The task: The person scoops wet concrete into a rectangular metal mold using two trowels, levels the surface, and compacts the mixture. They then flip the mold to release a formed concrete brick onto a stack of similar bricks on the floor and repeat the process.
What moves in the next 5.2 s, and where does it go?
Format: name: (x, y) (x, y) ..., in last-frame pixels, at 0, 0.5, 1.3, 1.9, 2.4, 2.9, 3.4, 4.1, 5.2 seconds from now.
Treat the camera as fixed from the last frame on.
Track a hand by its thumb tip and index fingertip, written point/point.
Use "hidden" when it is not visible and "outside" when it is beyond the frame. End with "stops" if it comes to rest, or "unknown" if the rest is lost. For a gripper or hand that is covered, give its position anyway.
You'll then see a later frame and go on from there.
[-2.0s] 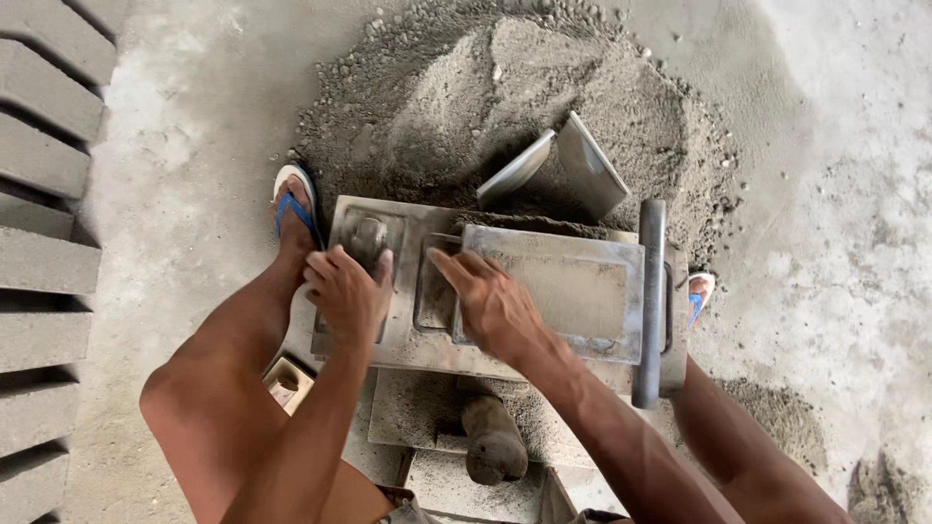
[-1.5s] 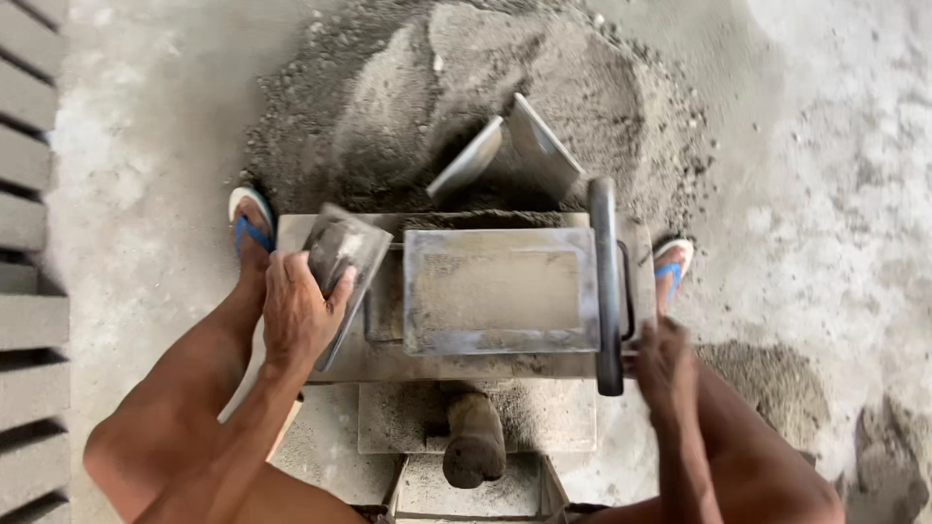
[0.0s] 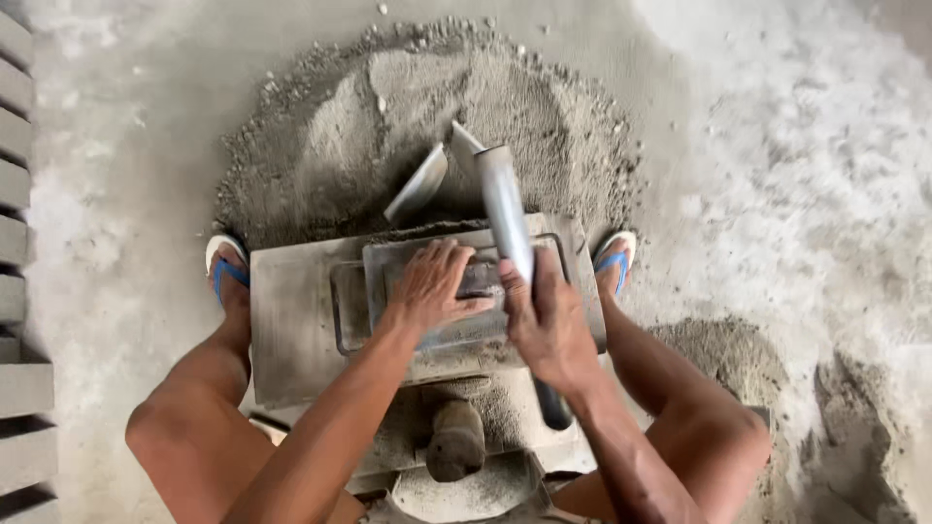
rectangular metal mold with handles: (449, 291) (449, 291) (449, 291) (449, 291) (449, 291) (449, 291) (460, 289) (444, 225) (473, 415)
metal press plate with grip: (454, 284) (446, 290) (452, 285) (451, 288) (453, 281) (460, 290) (460, 290) (444, 230) outside
steel pipe: (523, 287) (484, 303) (472, 342) (475, 345) (482, 337) (607, 309) (570, 268) stops
left hand: (488, 312)/(466, 257) (441, 337)/(418, 265) (443, 331)/(417, 264) (443, 334)/(416, 266) (445, 333)/(417, 267) (350, 255)/(335, 256) (348, 263)/(350, 281) (332, 236)/(339, 254) (391, 402)/(394, 416)
right hand: (508, 276)/(513, 269) (462, 298)/(466, 300) (461, 311)/(463, 332) (468, 304)/(462, 335) (470, 310)/(465, 342) (593, 274)/(592, 303) (576, 263)/(578, 250) (520, 167)/(519, 179) (562, 379)/(553, 394)

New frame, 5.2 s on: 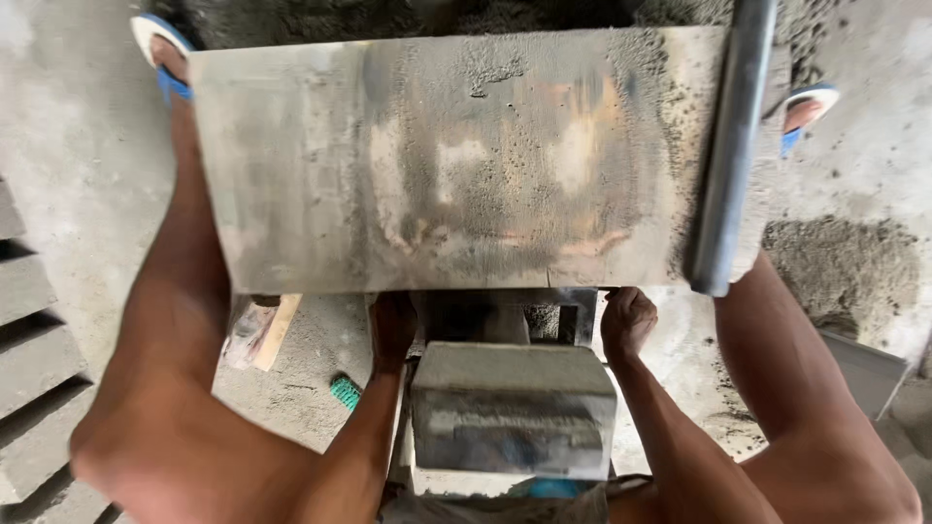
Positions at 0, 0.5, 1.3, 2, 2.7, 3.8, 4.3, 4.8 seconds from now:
rectangular metal mold with handles: (502, 314) (481, 297) stops
metal press plate with grip: (510, 434) (497, 421) (526, 434) (233, 151) (253, 194) stops
fresh concrete brick: (513, 386) (483, 360) (483, 360) (483, 360) (499, 393) hidden hidden hidden
left hand: (402, 287)/(405, 303) (392, 335)/(403, 345) (523, 474)/(534, 437) (249, 170)/(208, 177) (377, 367)/(422, 361) unknown
right hand: (626, 287)/(606, 300) (688, 385)/(667, 355) outside/(608, 493) (232, 124)/(201, 69) (613, 360)/(577, 365) unknown

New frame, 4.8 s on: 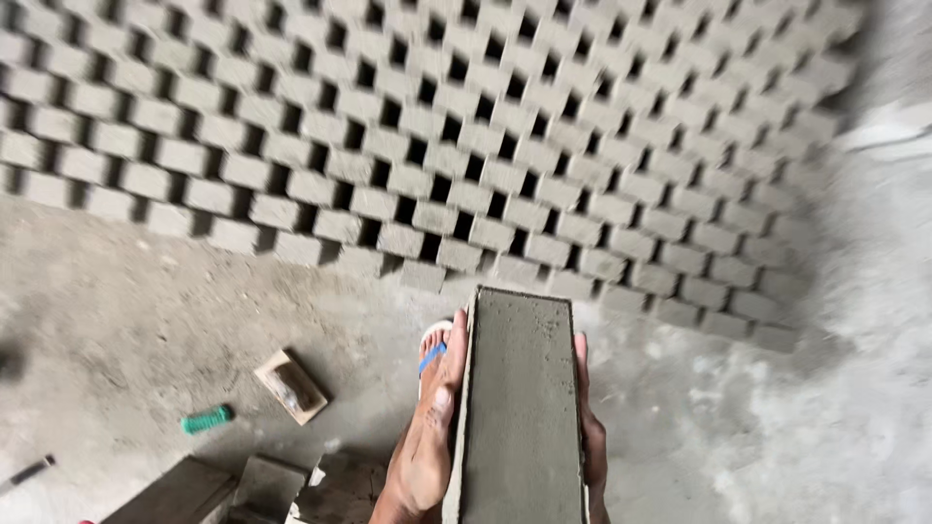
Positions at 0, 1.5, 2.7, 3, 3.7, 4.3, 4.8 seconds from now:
fresh concrete brick: (521, 408) (264, 250) hidden hidden hidden hidden hidden
black rectangular base plate: hidden hidden (306, 371) (276, 409) outside outside outside
left hand: (443, 393)/(462, 323) (93, 314)/(115, 300) (301, 495)/(297, 489) (267, 515)/outside outside outside outside
right hand: (606, 386)/(600, 330) (290, 277)/(284, 229) (299, 348)/(282, 315) (255, 387)/(232, 355) outside outside outside

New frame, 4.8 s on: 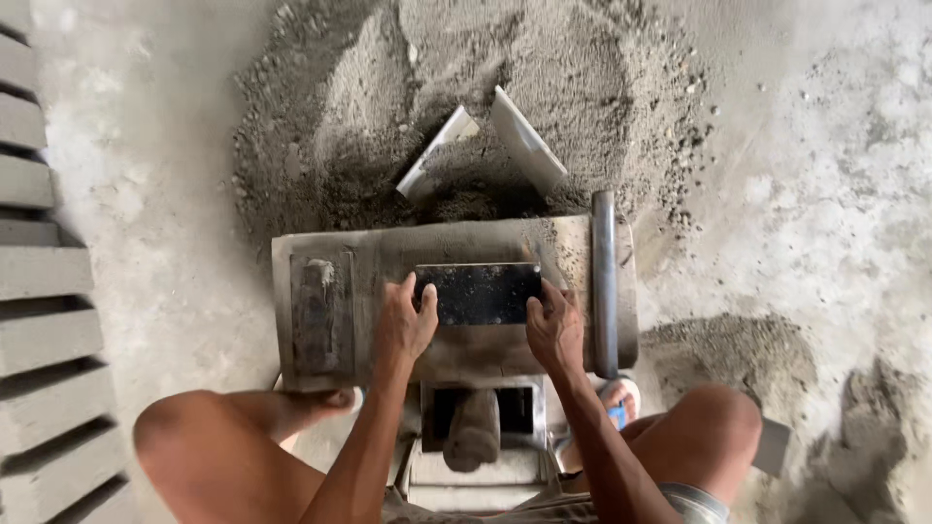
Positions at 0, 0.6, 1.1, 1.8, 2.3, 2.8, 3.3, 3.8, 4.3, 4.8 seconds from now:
rectangular metal mold with handles: (481, 415) (481, 415) (480, 409) (494, 448) (483, 280) stops
flat metal trowel: (437, 151) (437, 151) (437, 151) (437, 151) (437, 151) (433, 129) outside (419, 40) (400, 143) (412, 120)
flat metal trowel: (529, 143) (529, 143) (529, 143) (529, 143) (529, 143) (519, 108) outside (477, 30) (525, 121) (523, 129)
left hand: (430, 292)/(411, 281) (425, 355)/(427, 326) (407, 399)/(399, 416) (375, 420)/(381, 451) (352, 276)/(371, 288) (409, 143)/(405, 150) outside (412, 70)/(407, 75) (392, 162)/(390, 162) (407, 155)/(405, 151)
right hand: (538, 303)/(543, 283) (522, 338)/(523, 337) (528, 412)/(540, 399) (609, 423)/(612, 433) (601, 261)/(593, 258) (524, 132)/(532, 118) outside (482, 37)/(492, 53) (528, 127)/(529, 139) (519, 150)/(516, 153)

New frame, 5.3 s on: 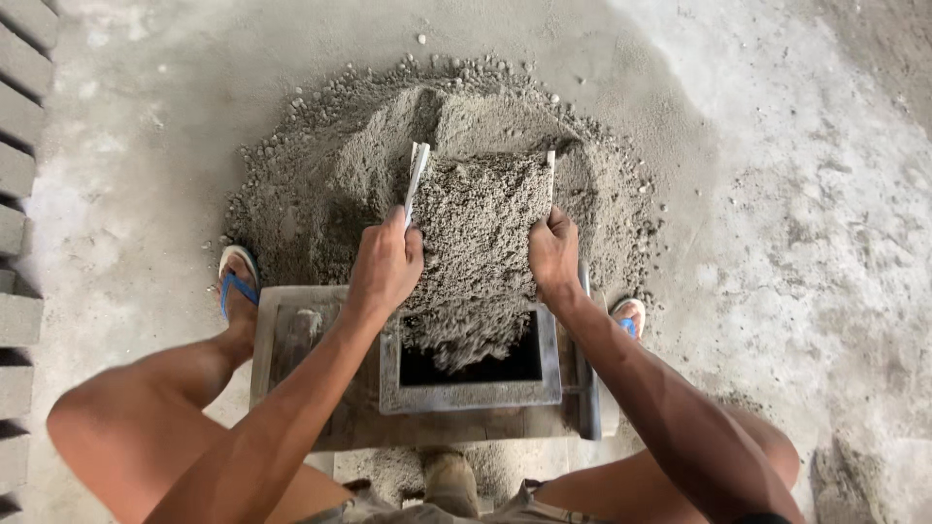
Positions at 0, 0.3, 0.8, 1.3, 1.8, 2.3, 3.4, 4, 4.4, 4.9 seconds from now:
flat metal trowel: (415, 189) (432, 227) (466, 286) (426, 221) (377, 267) (423, 318) (420, 308) (474, 327) (331, 376) (453, 209)
flat metal trowel: (550, 189) (542, 211) (542, 325) (506, 306) (457, 269) (521, 308) (527, 297) (466, 365) (600, 390) (509, 212)
left hand: (411, 237)/(415, 239) (418, 273)/(418, 272) (434, 306)/(439, 305) (411, 260)/(414, 253) (379, 301)/(369, 291) (433, 376)/(413, 350) (432, 374)/(413, 337) (439, 342)/(469, 324) (331, 389)/(325, 396) (436, 230)/(435, 223)
right hand: (544, 229)/(536, 245) (555, 265)/(541, 264) (568, 355)/(553, 344) (551, 320)/(532, 318) (506, 267)/(485, 271) (556, 367)/(544, 323) (557, 348)/(539, 323) (514, 362)/(508, 370) (604, 403)/(607, 420) (525, 234)/(533, 222)

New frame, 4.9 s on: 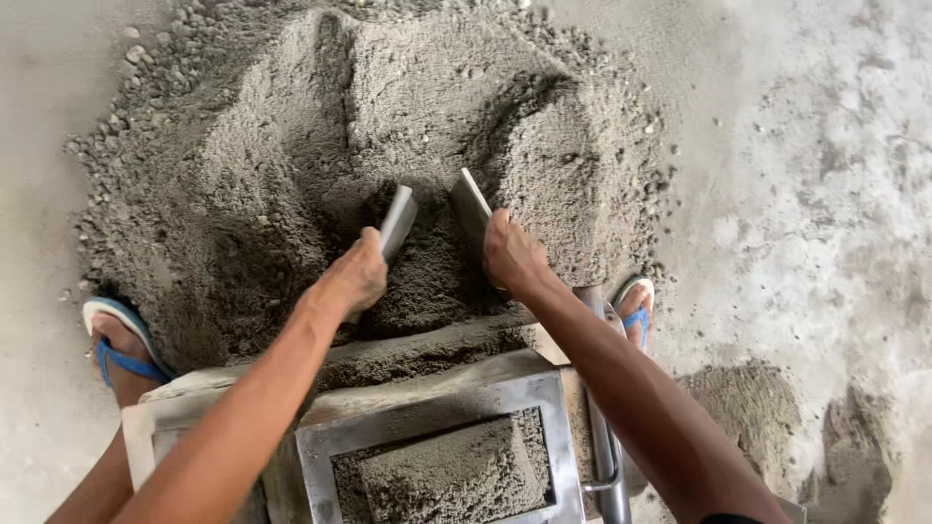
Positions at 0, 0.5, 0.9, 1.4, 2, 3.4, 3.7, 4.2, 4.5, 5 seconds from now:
steel pipe: (604, 415) (604, 415) (604, 415) (604, 415) hidden (620, 404) (785, 511) outside outside outside
flat metal trowel: (393, 230) (372, 252) stops
flat metal trowel: (475, 211) (492, 222) stops
left hand: (371, 276)/(369, 258) (247, 492)/(249, 456) (257, 497)/(260, 494) outside outside outside/(528, 521) outside outside outside/(372, 517) outside/(370, 516)
right hand: (500, 249)/(510, 227) (608, 402)/(614, 374) (625, 420)/(616, 393) outside outside (601, 402)/(623, 403) (790, 485)/(741, 480) outside outside outside

